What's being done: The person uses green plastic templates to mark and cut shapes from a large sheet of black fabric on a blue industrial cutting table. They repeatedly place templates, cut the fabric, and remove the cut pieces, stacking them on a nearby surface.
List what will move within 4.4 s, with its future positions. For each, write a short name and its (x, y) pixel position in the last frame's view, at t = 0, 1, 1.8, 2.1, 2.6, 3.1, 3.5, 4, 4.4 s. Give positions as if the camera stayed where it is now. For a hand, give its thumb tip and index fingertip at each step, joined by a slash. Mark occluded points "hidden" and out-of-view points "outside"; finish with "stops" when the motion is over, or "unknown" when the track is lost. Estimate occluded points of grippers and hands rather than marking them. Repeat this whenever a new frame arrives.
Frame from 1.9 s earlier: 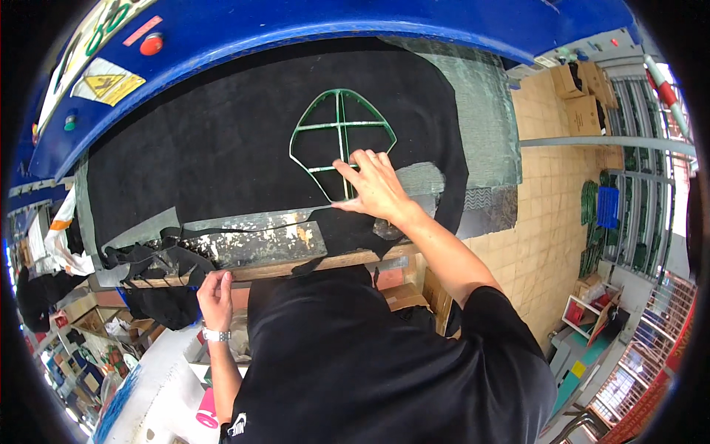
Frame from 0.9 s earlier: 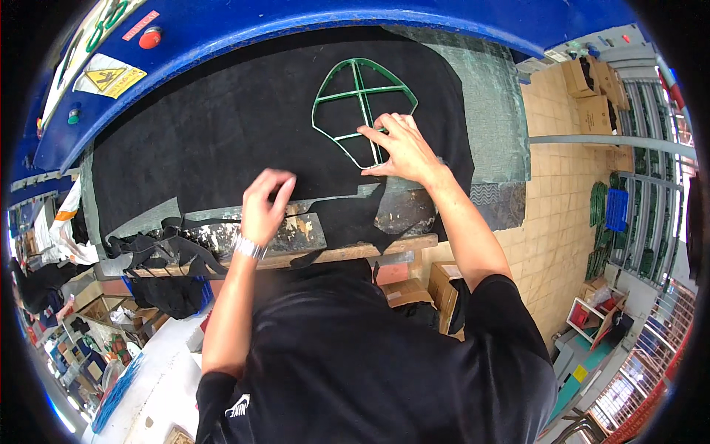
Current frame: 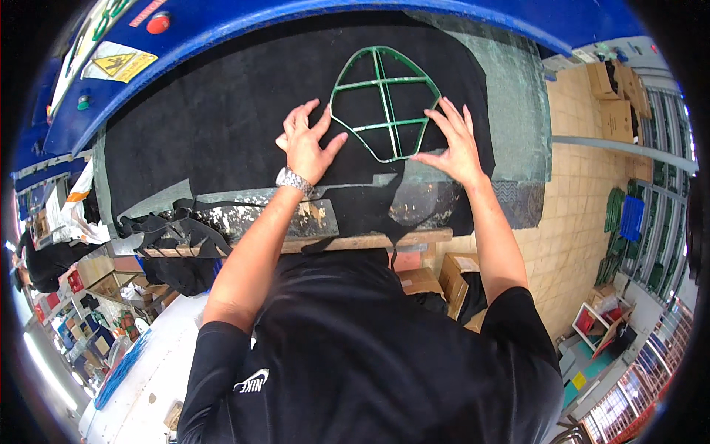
green shield-shaped cutting template: (386, 102) (412, 86) (412, 86) (412, 86) (399, 132) (410, 173) (424, 235) outside outside
shield-shaped black fabric piece: hidden hidden hidden hidden hidden (377, 205) (289, 285) (251, 298) (232, 309)
large grey-green sliding cutting board: (313, 128) (245, 184) (201, 243) (197, 252) (190, 293) stops
left hand: (342, 138)/(332, 110) (282, 226)/(284, 211) (286, 205)/(292, 193) (296, 220)/(295, 205) (353, 203)/(362, 191) (386, 220)/(383, 221) (277, 282)/(283, 268) (231, 303)/(231, 281) (226, 318)/(222, 297)
right hand: (419, 158)/(428, 111) (382, 97)/(393, 103) (379, 219)/(387, 207) (378, 228)/(386, 219) (392, 235)/(380, 200) (407, 270)/(397, 237) (415, 374)/(406, 341) (418, 20)/outside outside

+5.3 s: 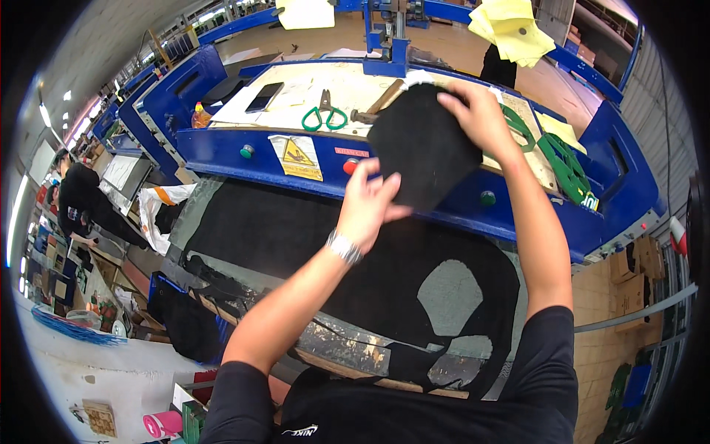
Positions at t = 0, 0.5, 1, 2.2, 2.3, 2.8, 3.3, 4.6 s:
shield-shaped black fabric piece: (425, 148) (414, 124) stops
long green ladder-like template: hidden hidden hidden (200, 432) (200, 432) (200, 432) (200, 432) (216, 435)
long green ladder-like template: hidden hidden hidden (207, 434) (207, 434) (207, 434) (207, 434) (223, 437)
left hand: (397, 178)/(388, 167) (315, 277)/(319, 272) (260, 349)/(274, 369) outside outside outside outside (214, 440)/(216, 440)
right hand: (441, 102)/(444, 95) (429, 182)/(428, 160) (357, 322)/(352, 314) (249, 376)/(246, 374) (242, 373)/(240, 370) (248, 365)/(247, 361) (244, 363)/(242, 359) (293, 379)/(291, 372)

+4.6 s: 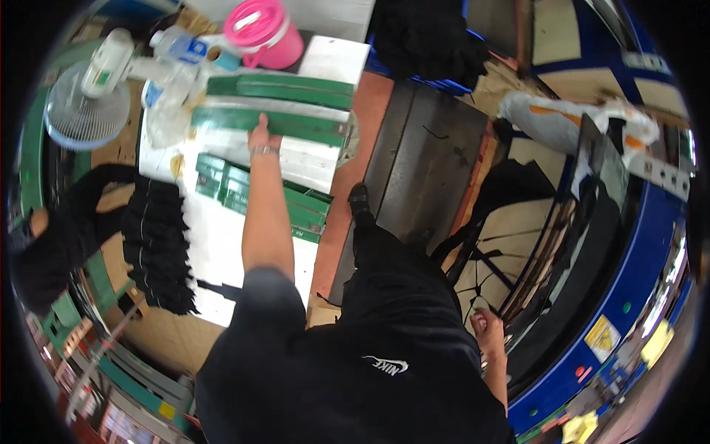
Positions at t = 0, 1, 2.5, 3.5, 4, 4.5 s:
long green ladder-like template: (277, 119) (577, 265) (568, 251) (563, 248) stops
long green ladder-like template: (277, 130) (557, 263) (556, 245) (556, 245) (571, 249) (617, 346)
left hand: (260, 113)/(258, 111) (571, 249)/(566, 250) (584, 183)/(591, 179) (593, 224)/(600, 222) (569, 264)/(567, 258) (616, 321)/(615, 320)
right hand: (473, 319)/(476, 310) (550, 313)/(545, 309) (536, 303)/(545, 311) (536, 316)/(541, 332) (521, 343)/(518, 351) (605, 310)/(597, 323)

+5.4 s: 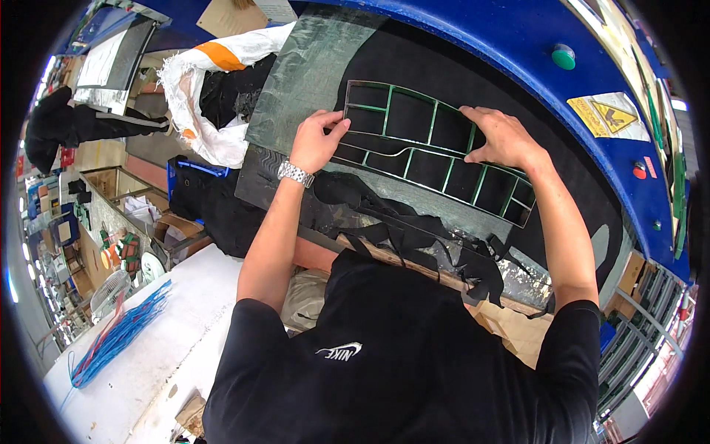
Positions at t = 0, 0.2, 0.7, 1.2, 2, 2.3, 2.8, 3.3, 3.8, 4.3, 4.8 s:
long green ladder-like template: (430, 170) (430, 170) (430, 170) (430, 170) (430, 170) (430, 170) (430, 170) (430, 170) (430, 170) (447, 169) (429, 237)
large grey-green sliding cutting board: (449, 155) (449, 155) (449, 155) (449, 155) (493, 129) (490, 134) (488, 128) (489, 144) (458, 168) stops
left hand: (348, 124)/(343, 116) (349, 124)/(343, 118) (341, 123)/(336, 114) (334, 126)/(330, 114) (438, 177)/(441, 158) (448, 149)/(450, 132) (449, 142)/(451, 125) (446, 174)/(441, 155) (364, 142)/(352, 115) (354, 152)/(344, 140) (399, 160)/(393, 130)
right hand: (475, 160)/(465, 109) (472, 159)/(462, 112) (537, 174)/(537, 166) (537, 175)/(540, 167) (544, 59)/(537, 64) (531, 154)/(535, 156) (519, 187)/(531, 176) (512, 216)/(522, 203) (444, 178)/(449, 169) (474, 226)/(489, 236) (451, 260)/(456, 253)

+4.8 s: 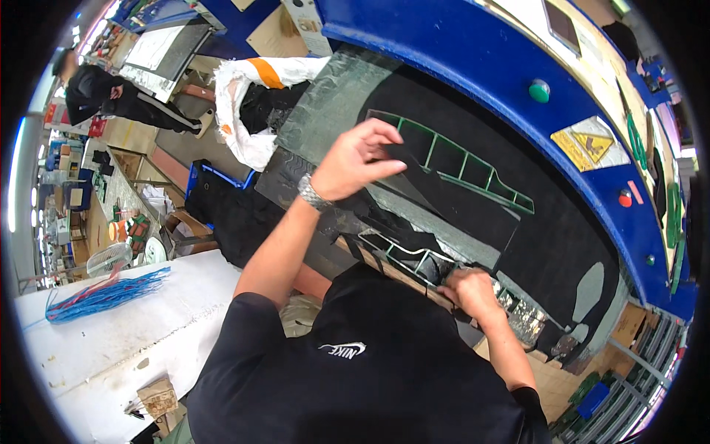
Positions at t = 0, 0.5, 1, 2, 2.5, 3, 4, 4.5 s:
long green ladder-like template: (450, 159) (450, 159) (450, 159) (462, 167) (469, 226) (473, 221) stops
long tapered black fabric strip: (449, 205) (429, 164) (326, 174) (324, 152) (324, 152) (324, 152) (324, 152) (281, 174)
long tapered black fabric strip: hidden hidden hidden (453, 149) (453, 149) (366, 147) (348, 160) (277, 169)
left hand: (400, 170)/(397, 142) (453, 233)/(462, 196) (302, 230)/(303, 218) (386, 135)/(370, 121) (442, 131)/(435, 111) (296, 120)/(294, 114) (280, 243)/(283, 242) (278, 178)/(259, 156)
right hand: (446, 292)/(452, 285) (395, 119)/(394, 107) (356, 85)/(365, 85) (477, 202)/(473, 157) (469, 241)/(489, 183) (459, 181)/(468, 185) (368, 89)/(377, 82) (278, 106)/(278, 91)

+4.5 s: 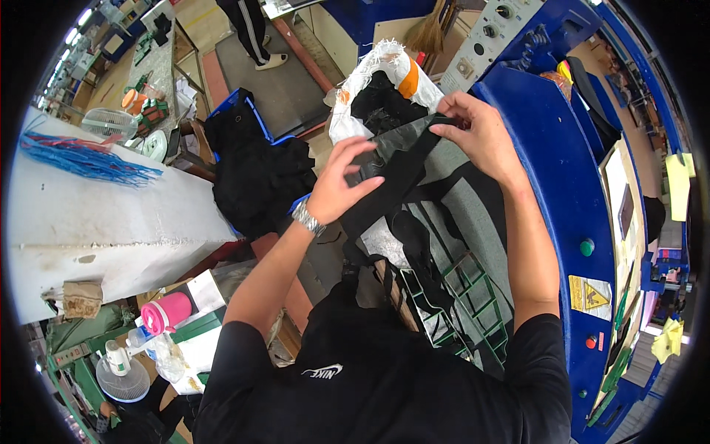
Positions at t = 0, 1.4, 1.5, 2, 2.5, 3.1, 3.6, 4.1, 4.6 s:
long green ladder-like template: (435, 317) (435, 317) (435, 317) (435, 317) (435, 317) (435, 317) (435, 317) (435, 317) (453, 282)
long green ladder-like template: (477, 302) (477, 302) (477, 302) (477, 302) (477, 302) (477, 302) (477, 302) (496, 281) (550, 249)
long tapered black fabric strip: (394, 183) (257, 420) (259, 422) (275, 425) (273, 429) hidden hidden hidden hidden
long tapered black fabric strip: (396, 178) (256, 426) (258, 426) (273, 426) (272, 429) hidden hidden hidden hidden
large grey-green sliding cutting board: (477, 266) (477, 266) (477, 266) (477, 266) (477, 266) (477, 266) (490, 323) (519, 314) (519, 314)
left hand: (378, 180)/(372, 148) (302, 406)/(303, 399) (302, 408)/(302, 402) (311, 416)/(312, 413) (311, 412)/(311, 408) (299, 358)/(300, 351) (440, 310)/(469, 293) (474, 285)/(503, 269) (488, 271)/(501, 222)
right hand: (437, 128)/(445, 117) (205, 432)/(200, 429) (206, 429)/(202, 426) (239, 425)/(236, 423) (279, 405)/(267, 404) (448, 355)/(454, 351) (455, 368)/(467, 368) (460, 342)/(469, 340) (464, 309)/(466, 312)

